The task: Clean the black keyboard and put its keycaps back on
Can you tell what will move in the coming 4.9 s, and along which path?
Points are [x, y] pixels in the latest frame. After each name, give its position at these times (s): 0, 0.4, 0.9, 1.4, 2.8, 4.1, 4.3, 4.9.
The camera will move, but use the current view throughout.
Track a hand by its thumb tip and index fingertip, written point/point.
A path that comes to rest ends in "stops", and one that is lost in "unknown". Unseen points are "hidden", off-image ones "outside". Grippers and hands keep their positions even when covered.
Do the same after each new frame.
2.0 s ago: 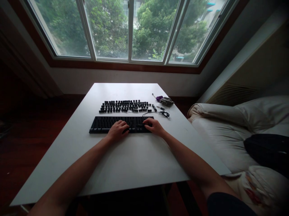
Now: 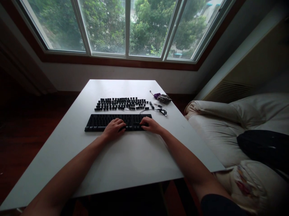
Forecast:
small black keycap: [147, 108] [147, 108] [147, 108] [147, 108] [147, 107] [148, 122] [147, 123] [146, 124]
right hand: [143, 127]/[141, 125] [143, 128]/[142, 126] [142, 128]/[141, 127] [142, 129]/[142, 127] [148, 109]/[148, 107] [150, 123]/[147, 121] [150, 125]/[147, 123] [148, 125]/[146, 124]

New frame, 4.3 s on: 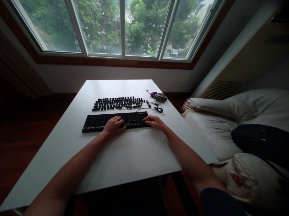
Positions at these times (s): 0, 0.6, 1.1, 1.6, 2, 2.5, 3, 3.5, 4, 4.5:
long black keycap: [149, 106] [149, 106] [149, 106] [149, 106] [149, 106] [149, 106] [149, 106] [149, 105] [149, 107] [148, 112]
right hand: [146, 122]/[144, 121] [145, 123]/[142, 122] [144, 125]/[142, 123] [144, 125]/[142, 125] [150, 115]/[151, 116] [152, 106]/[153, 106] [151, 105]/[152, 105] [149, 106]/[151, 106] [150, 108]/[151, 107] [148, 116]/[148, 113]

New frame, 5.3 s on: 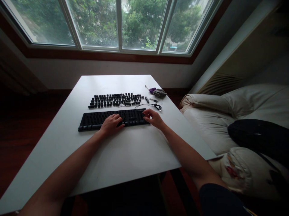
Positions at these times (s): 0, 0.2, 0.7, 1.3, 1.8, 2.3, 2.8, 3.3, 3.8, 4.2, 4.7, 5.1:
long black keycap: [144, 114] [145, 114] [145, 115] [146, 120] [146, 120] [146, 120] [146, 121] hidden hidden hidden hidden hidden
long black keycap: [147, 99] [147, 99] [147, 99] [147, 99] [147, 99] [147, 99] [147, 99] [147, 99] [146, 99] [146, 103] [149, 115] [148, 117]
right hand: [144, 118]/[143, 114] [144, 117]/[144, 114] [145, 117]/[144, 114] [147, 122]/[146, 120] [148, 122]/[147, 120] [147, 122]/[146, 120] [148, 123]/[146, 121] [149, 107]/[149, 107] [147, 100]/[148, 100] [147, 103]/[147, 100] [151, 114]/[149, 112] [150, 117]/[148, 115]

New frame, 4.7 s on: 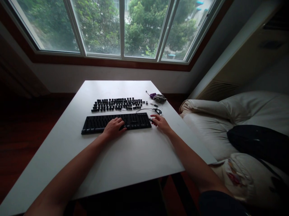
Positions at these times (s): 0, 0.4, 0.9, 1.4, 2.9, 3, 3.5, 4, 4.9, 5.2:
right hand: [152, 119]/[150, 117] [151, 121]/[149, 120] [150, 123]/[148, 121] [149, 124]/[148, 122] [150, 124]/[148, 121] [149, 124]/[148, 122] [150, 123]/[148, 122] [152, 121]/[150, 121] [147, 104]/[146, 101] [146, 103]/[146, 102]

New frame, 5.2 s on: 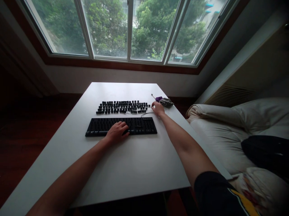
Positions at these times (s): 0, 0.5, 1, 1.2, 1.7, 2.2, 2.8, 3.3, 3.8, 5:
small black keycap: [152, 106] [153, 119] [154, 123] [155, 123] [155, 123] [155, 123] [154, 121] [155, 119] [155, 119] hidden
left hand: [128, 133]/[128, 131] [128, 133]/[128, 131] [128, 133]/[128, 131] [129, 133]/[128, 131] [129, 133]/[128, 130] [129, 133]/[128, 130] [129, 132]/[128, 129] [128, 132]/[130, 127] [125, 131]/[128, 126] [123, 128]/[125, 125]
right hand: [152, 107]/[152, 106] [155, 122]/[155, 120] [155, 126]/[156, 124] [155, 127]/[155, 125] [155, 125]/[154, 123] [155, 124]/[153, 123] [155, 123]/[153, 122] [155, 119]/[154, 118] [155, 120]/[155, 118] [150, 125]/[150, 119]

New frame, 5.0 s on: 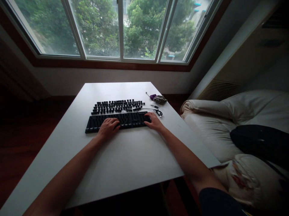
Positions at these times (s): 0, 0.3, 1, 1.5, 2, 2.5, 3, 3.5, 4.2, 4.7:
small black keycap: [144, 104] [144, 104] [144, 104] [143, 104] [143, 103] [142, 103] [140, 107] [140, 107] [144, 113] [146, 115]
left hand: [119, 126]/[120, 123] [121, 128]/[123, 126] [121, 129]/[124, 126] [120, 130]/[123, 126] [121, 131]/[123, 130] [122, 131]/[123, 130] [122, 131]/[123, 129] stops
right hand: [145, 122]/[145, 116] [143, 123]/[141, 123] [145, 113]/[143, 113] [144, 108]/[143, 107] [143, 107]/[141, 105] [143, 106]/[141, 104] [141, 110]/[139, 108] [141, 110]/[140, 108] [145, 115]/[144, 114] [148, 118]/[145, 116]

